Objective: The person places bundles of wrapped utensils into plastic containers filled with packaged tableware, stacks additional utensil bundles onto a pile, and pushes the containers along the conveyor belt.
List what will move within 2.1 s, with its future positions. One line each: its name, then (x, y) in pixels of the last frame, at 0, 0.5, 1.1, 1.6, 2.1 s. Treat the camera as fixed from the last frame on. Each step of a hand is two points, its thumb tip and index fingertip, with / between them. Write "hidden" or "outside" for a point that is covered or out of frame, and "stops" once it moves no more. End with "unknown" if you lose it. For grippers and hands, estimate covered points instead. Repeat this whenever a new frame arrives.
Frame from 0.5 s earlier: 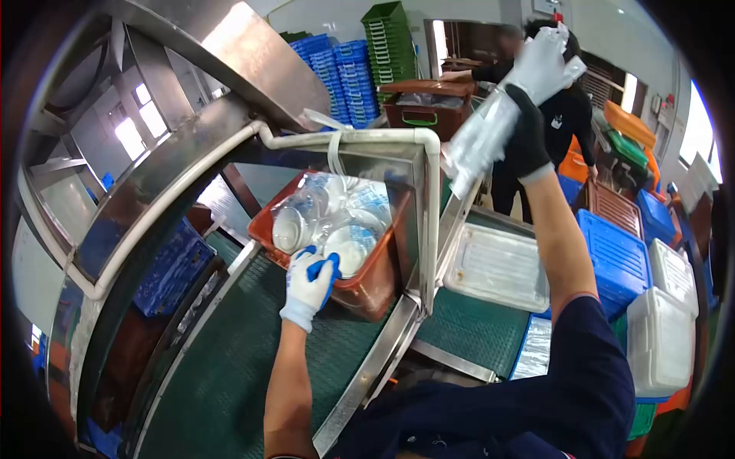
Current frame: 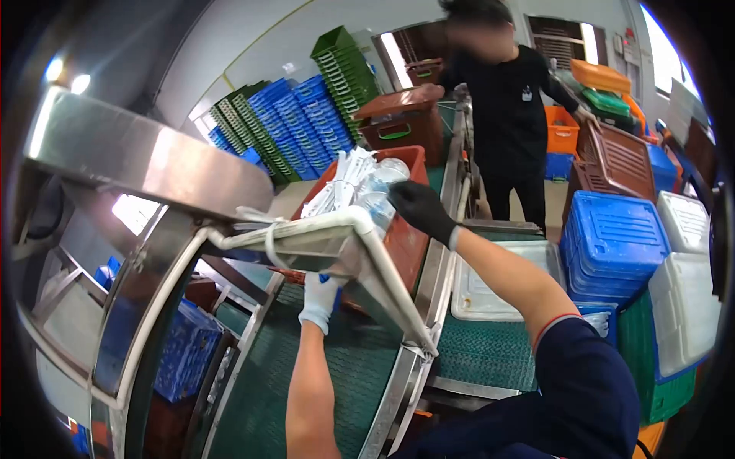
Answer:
bundle of white wrapped utensils: (342, 184) (365, 158) hidden hidden hidden
red-brown plastic container of packaged tableware: (370, 224) (377, 199) stops
left hand: (339, 272)/(339, 270) (349, 313)/(338, 297) outside outside outside
right hand: (389, 197)/(391, 193) (499, 337)/(498, 334) (372, 403)/(359, 392) (361, 409)/(350, 398) (364, 401)/(359, 391)

